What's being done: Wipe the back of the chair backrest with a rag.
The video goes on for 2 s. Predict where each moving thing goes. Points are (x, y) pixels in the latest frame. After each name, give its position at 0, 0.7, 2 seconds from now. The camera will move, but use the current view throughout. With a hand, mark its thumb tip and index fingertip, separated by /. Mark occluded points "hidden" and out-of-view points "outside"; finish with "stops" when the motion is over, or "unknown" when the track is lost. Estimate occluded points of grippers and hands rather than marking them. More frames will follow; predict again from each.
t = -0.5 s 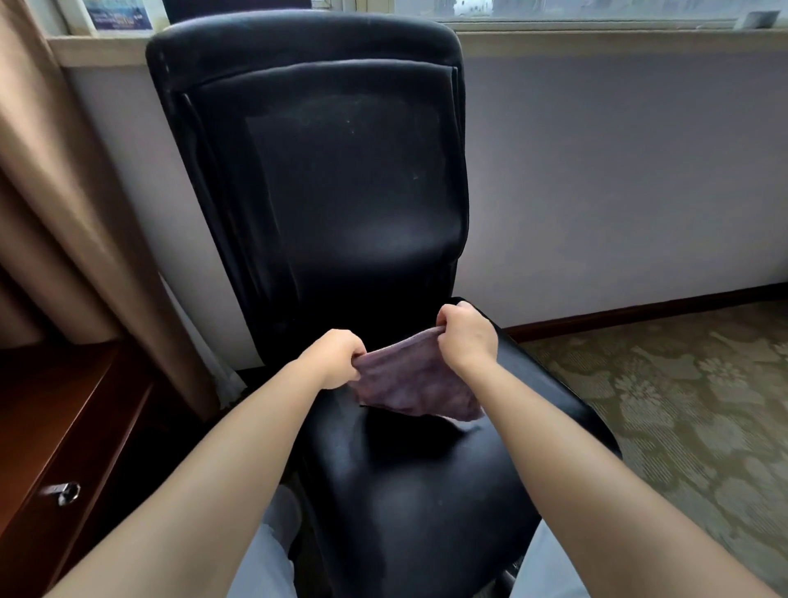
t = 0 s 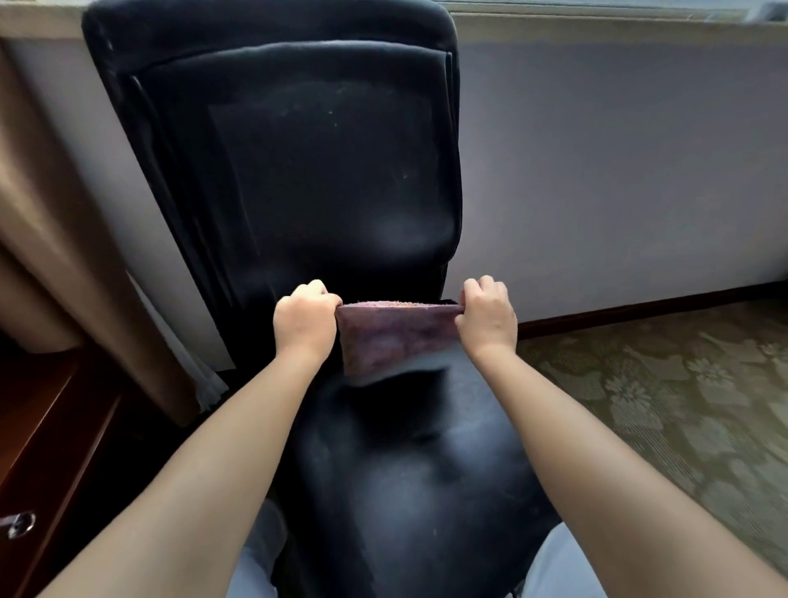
purple rag: (396, 337) (402, 416) (382, 398)
left hand: (324, 305)/(334, 299) (332, 393)/(341, 394) (367, 421)/(362, 403)
right hand: (471, 309)/(469, 299) (464, 384)/(457, 381) (421, 413)/(416, 398)

